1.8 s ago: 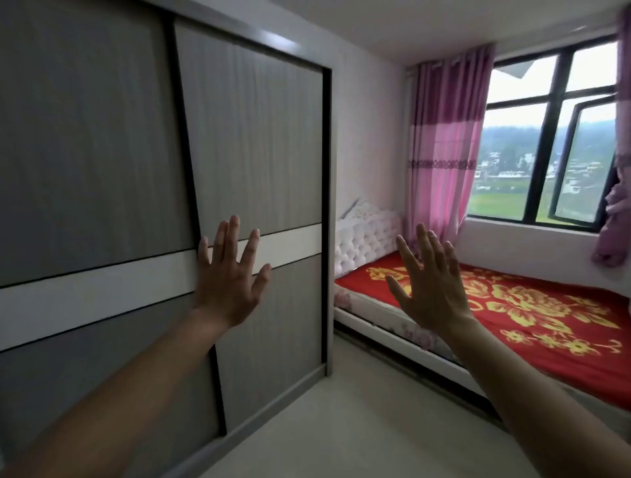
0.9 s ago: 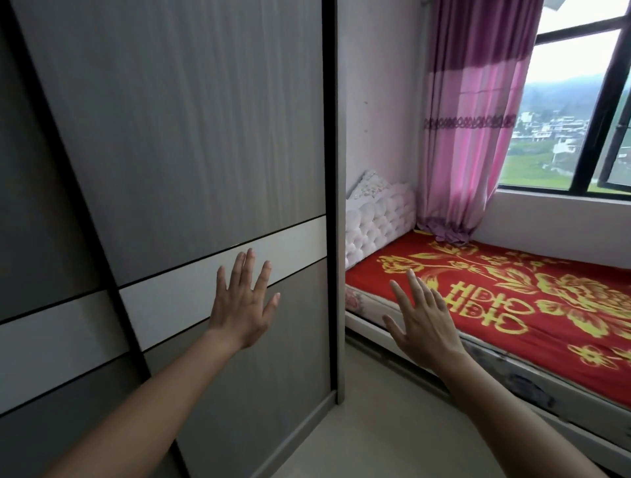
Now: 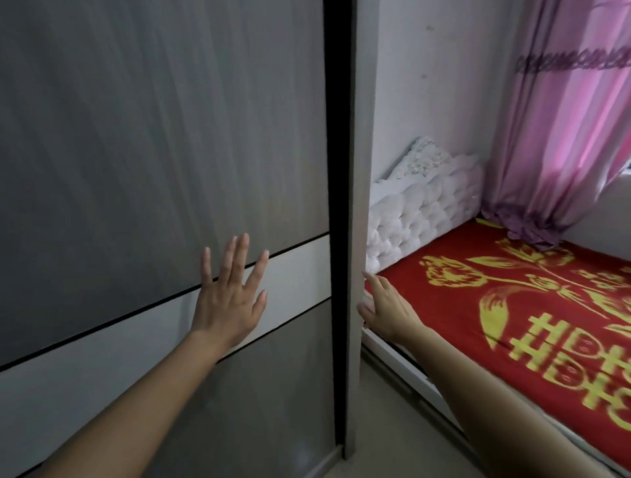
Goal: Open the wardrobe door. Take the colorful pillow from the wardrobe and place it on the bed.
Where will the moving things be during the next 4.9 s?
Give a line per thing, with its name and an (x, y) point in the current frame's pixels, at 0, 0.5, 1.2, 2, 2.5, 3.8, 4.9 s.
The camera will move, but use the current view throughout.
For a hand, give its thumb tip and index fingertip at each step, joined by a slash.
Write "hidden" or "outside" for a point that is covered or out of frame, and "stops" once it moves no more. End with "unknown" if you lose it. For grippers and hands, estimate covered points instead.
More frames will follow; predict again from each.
gray sliding wardrobe door with white stripe: (173, 256) (171, 263) (123, 286) outside outside hidden hidden
colorful feather-print pillow: hidden hidden hidden (245, 415) (245, 415) (245, 415) (229, 390)
left hand: (264, 288)/(261, 248) (256, 276)/(256, 244) (219, 308)/(209, 269) (104, 369)/(56, 341) (139, 346)/(96, 312) (236, 458)/(227, 424) (208, 391)/(210, 383)
right hand: (359, 302)/(365, 268) (320, 289)/(335, 263) (315, 293)/(319, 265) (214, 373)/(195, 338) (200, 383)/(177, 370) (276, 423)/(266, 393) (261, 381)/(260, 377)

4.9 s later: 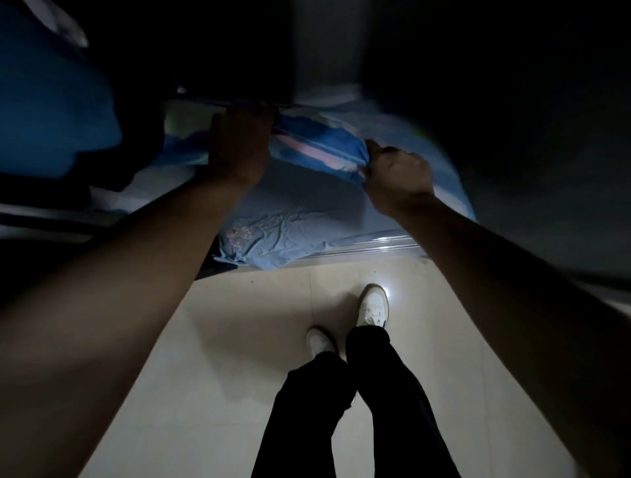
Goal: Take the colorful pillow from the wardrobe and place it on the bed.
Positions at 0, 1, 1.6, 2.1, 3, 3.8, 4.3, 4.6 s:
colorful feather-print pillow: (301, 143) outside hidden hidden hidden outside outside outside
left hand: (257, 131)/(265, 110) outside unknown
right hand: (370, 161)/(372, 146) outside unknown

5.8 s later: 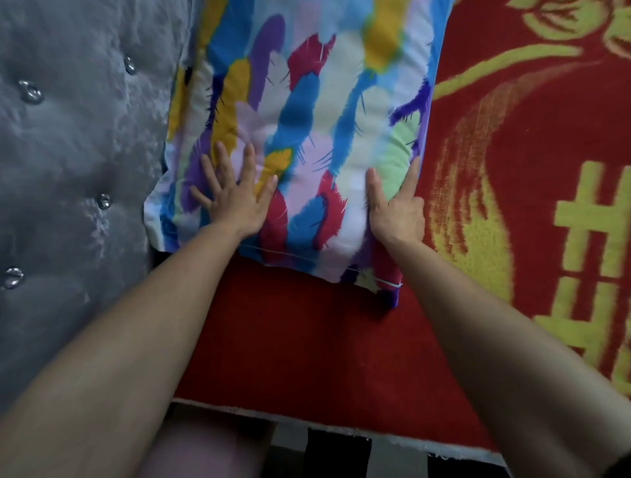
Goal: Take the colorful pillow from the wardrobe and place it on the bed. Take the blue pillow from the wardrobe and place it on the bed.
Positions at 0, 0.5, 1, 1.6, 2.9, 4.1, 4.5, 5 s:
colorful feather-print pillow: (311, 108) (309, 106) (305, 77) stops
left hand: (274, 177)/(249, 147) (279, 187)/(251, 162) (340, 292)/(287, 232) unknown
right hand: (372, 171)/(418, 159) (378, 189)/(406, 155) (530, 292)/(563, 193) unknown

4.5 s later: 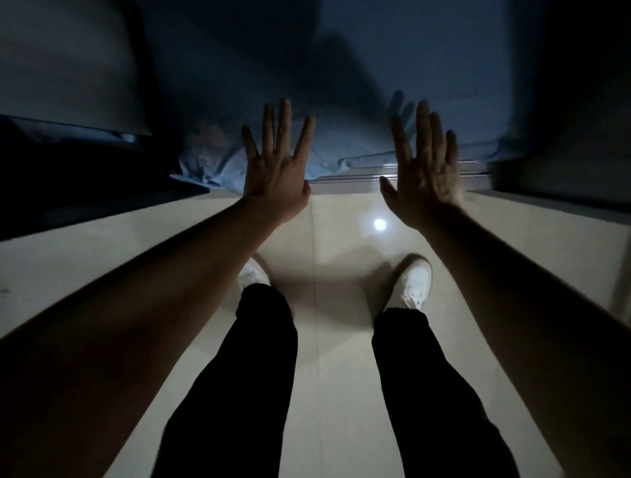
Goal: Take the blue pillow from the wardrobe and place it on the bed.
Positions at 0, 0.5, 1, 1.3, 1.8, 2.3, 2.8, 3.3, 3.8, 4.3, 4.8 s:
plain blue pillow: (340, 84) (346, 99) (343, 69) (354, 137) (420, 343) hidden hidden hidden hidden hidden hidden
left hand: (308, 182)/(306, 114) (307, 127)/(318, 99) (251, 129)/(254, 43) (281, 161)/(297, 57) (328, 365)/(377, 312) unknown
right hand: (384, 176)/(402, 113) (369, 167)/(389, 102) (391, 110)/(371, 33) (405, 185)/(398, 110) (543, 473)/(554, 368) unknown

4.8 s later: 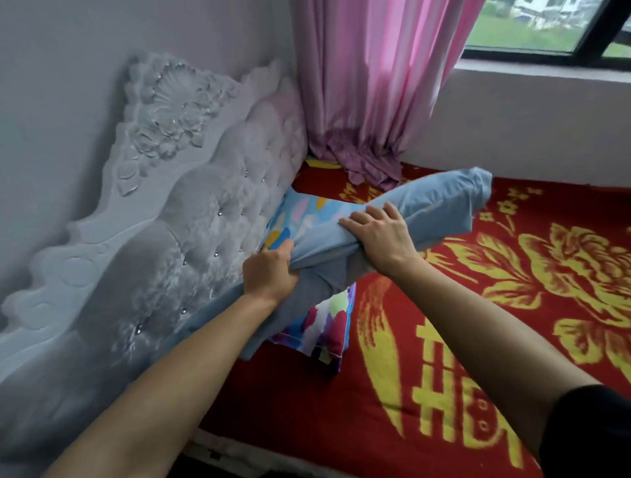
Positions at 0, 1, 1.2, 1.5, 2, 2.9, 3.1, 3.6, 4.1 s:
plain blue pillow: (330, 256) (290, 264) (291, 258) (294, 255) (308, 256) stops
left hand: (285, 271)/(286, 254) (279, 243)/(270, 230) (289, 274)/(280, 257) (284, 266)/(275, 251) (302, 270)/(294, 259) (252, 268)/(244, 268) (266, 257)/(256, 247) (282, 285)/(272, 268) (283, 295)/(275, 279)
right hand: (357, 231)/(343, 219) (310, 268)/(328, 261) (315, 277)/(339, 284) (308, 261)/(324, 262) (332, 264)/(350, 282) (336, 284)/(355, 287) (324, 270)/(342, 258) (306, 296)/(322, 278) (310, 307)/(325, 290)

